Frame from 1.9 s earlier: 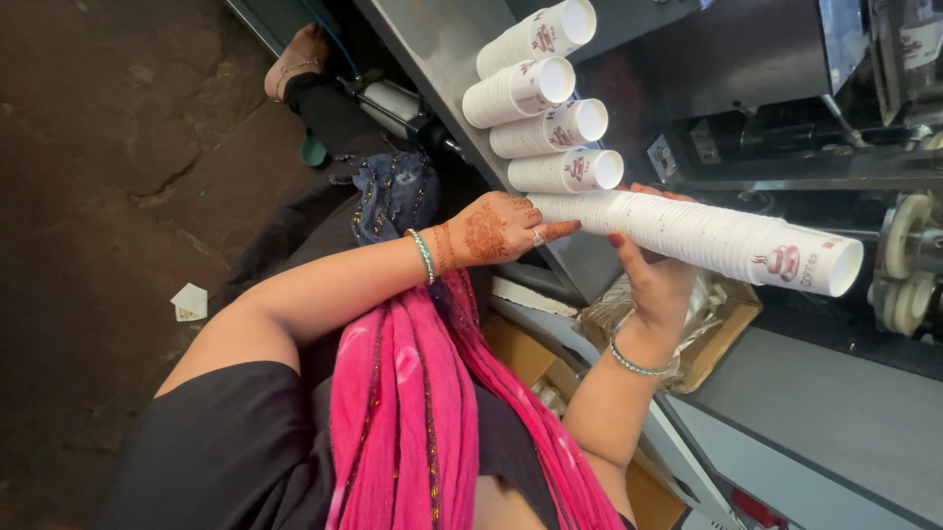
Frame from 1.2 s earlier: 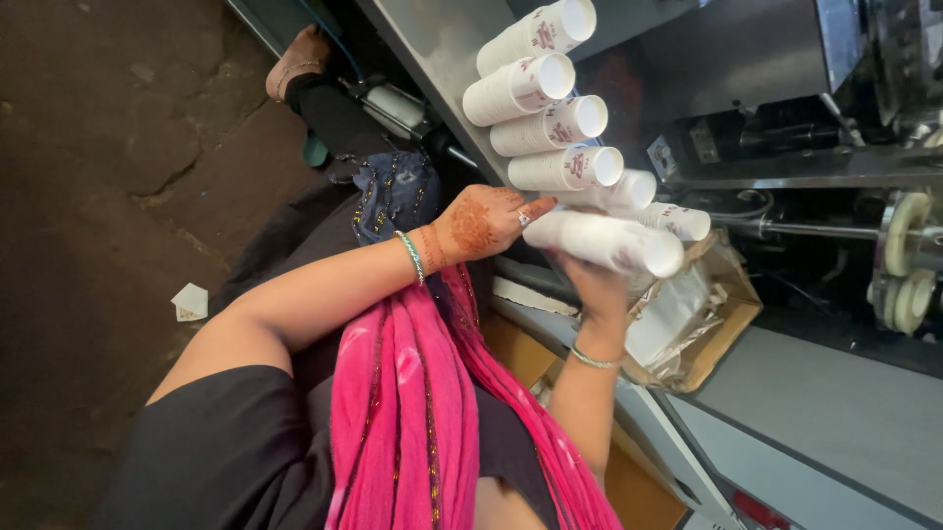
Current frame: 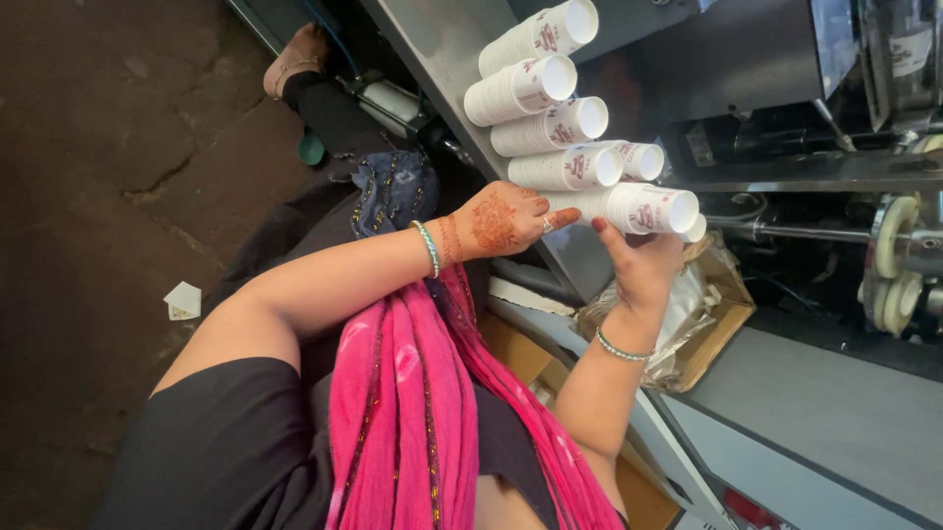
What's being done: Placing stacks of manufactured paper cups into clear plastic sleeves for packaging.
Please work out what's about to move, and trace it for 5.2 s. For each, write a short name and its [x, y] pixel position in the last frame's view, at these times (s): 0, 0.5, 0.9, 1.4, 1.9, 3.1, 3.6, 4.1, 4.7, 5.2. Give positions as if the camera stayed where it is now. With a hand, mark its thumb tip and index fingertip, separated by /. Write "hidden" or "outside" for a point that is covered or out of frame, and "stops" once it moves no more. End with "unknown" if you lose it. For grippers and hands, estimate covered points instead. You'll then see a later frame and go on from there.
stack of white printed paper cups: hidden [688, 229] [614, 232] [607, 211] [607, 210] [628, 183] [628, 183] [628, 183] [628, 183] [581, 200]
stack of white printed paper cups: [619, 208] [674, 164] stops
clear plastic sleeve: hidden hidden hidden hidden hidden [671, 269] [602, 298] [631, 280] [613, 310] [617, 246]
left hand: [546, 223]/[582, 211] [536, 216]/[539, 209] [529, 215]/[541, 201] [534, 222]/[573, 205] [545, 231]/[578, 219] [553, 257]/[577, 246] [610, 270]/[612, 261] [582, 247]/[596, 242] [582, 280]/[571, 268] [561, 180]/[559, 182]
right hand: [596, 222]/[633, 191] [678, 234]/[727, 222] [595, 248]/[624, 225] [589, 225]/[621, 202] [587, 224]/[622, 196] [638, 283]/[644, 282] [641, 306]/[636, 295] [611, 282]/[607, 268] [579, 236]/[576, 242] [599, 199]/[602, 188]

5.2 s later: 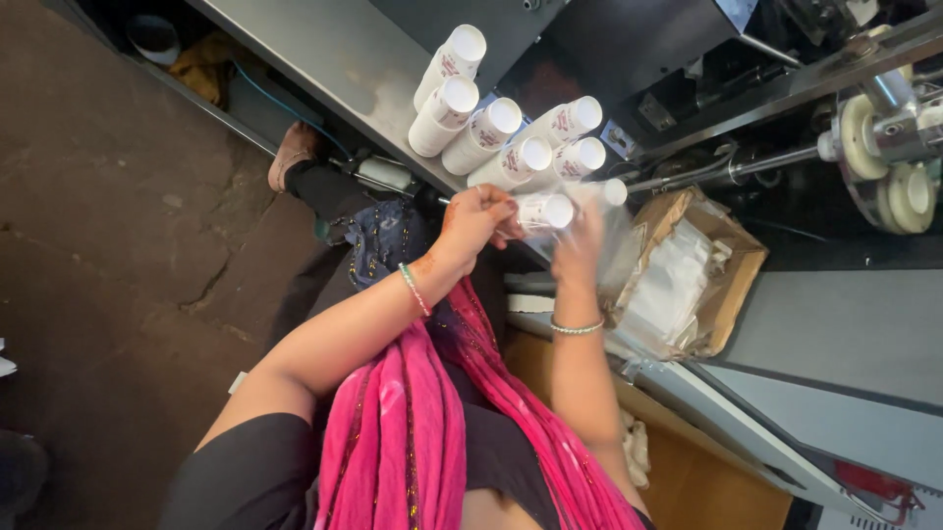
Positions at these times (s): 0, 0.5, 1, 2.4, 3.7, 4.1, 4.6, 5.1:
stack of white printed paper cups: [536, 212] [509, 313] [511, 335] hidden hidden hidden hidden hidden
clear plastic sleeve: [592, 243] [500, 322] [501, 337] hidden hidden hidden hidden hidden
clear plastic sleeve: hidden hidden hidden [576, 338] [528, 304] [539, 303] [528, 301] [513, 319]
clear plastic sleeve: hidden hidden hidden hidden hidden [684, 265] [626, 309] [565, 319]
left hand: [514, 200]/[516, 202] [519, 224]/[523, 218] [555, 310]/[537, 293] [564, 271]/[566, 263] [506, 294]/[508, 297] [516, 301]/[527, 290] [510, 276]/[518, 278] [555, 289]/[559, 289]
right hand: [561, 204]/[561, 193] [546, 234]/[545, 231] [558, 320]/[569, 302] [599, 306]/[590, 299] [637, 217]/[647, 210] [654, 288]/[669, 274] [677, 310]/[670, 299] [596, 321]/[581, 308]

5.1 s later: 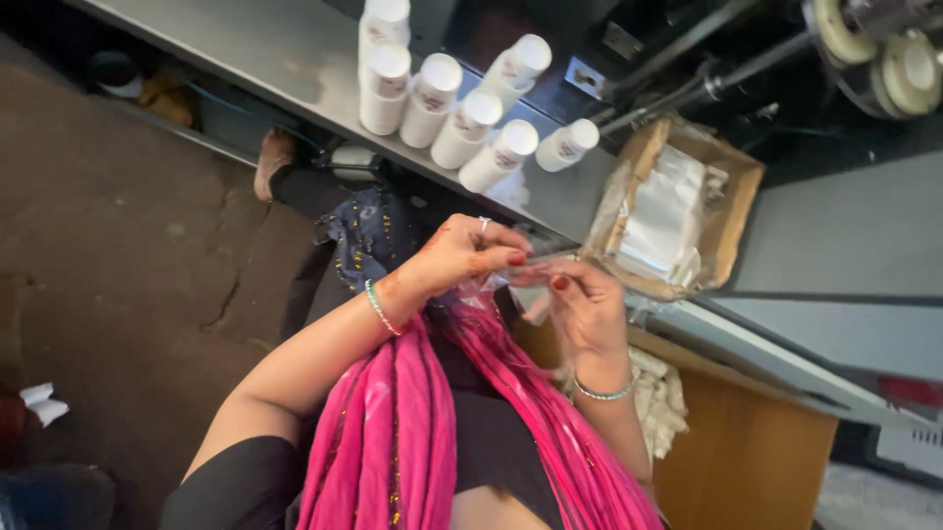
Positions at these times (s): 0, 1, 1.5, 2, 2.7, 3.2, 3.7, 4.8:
stack of white printed paper cups: [513, 72] [540, 162] [528, 186] [528, 186] [528, 186] [528, 186] [535, 192] [496, 337]
clear plastic sleeve: [530, 283] [493, 279] [516, 279] [511, 283] [521, 303] [499, 276] [527, 232] [494, 339]
left hand: [516, 253]/[525, 252] [491, 276]/[476, 268] [511, 271]/[497, 262] [512, 262]/[506, 270] [493, 242]/[503, 229] [531, 328]/[520, 323] [506, 206]/[510, 201] [546, 303]/[540, 282]
right hand: [560, 281]/[544, 269] [548, 166]/[564, 142] [522, 271]/[523, 251] [537, 285]/[542, 292] [528, 270]/[525, 273] [502, 242]/[510, 250] [563, 177]/[562, 167] [535, 325]/[546, 299]

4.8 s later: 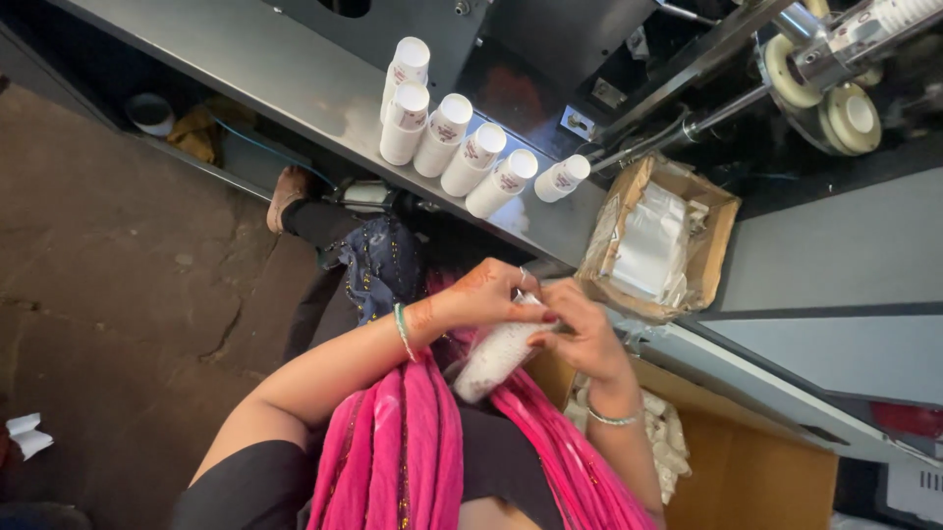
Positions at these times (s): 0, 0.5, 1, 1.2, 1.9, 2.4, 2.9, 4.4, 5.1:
stack of white printed paper cups: [501, 183] [501, 183] [501, 183] [501, 183] [501, 183] [513, 190] [489, 270] hidden hidden
clear plastic sleeve: hidden [561, 281] [524, 300] [541, 312] [527, 300] [536, 236] [490, 279] hidden hidden
left hand: [547, 319]/[541, 302] [564, 302]/[555, 298] [521, 276]/[519, 273] [529, 272]/[537, 270] [527, 288]/[519, 288] [503, 199]/[509, 202] [469, 237]/[471, 230] [554, 233]/[550, 229] [560, 221]/[557, 217]
right hand: [537, 339]/[547, 315] [579, 334]/[594, 302] [546, 310]/[539, 311] [577, 285]/[563, 290] [528, 266]/[529, 267] [539, 173]/[541, 171] [500, 219]/[502, 214] [933, 200]/[898, 196] unknown

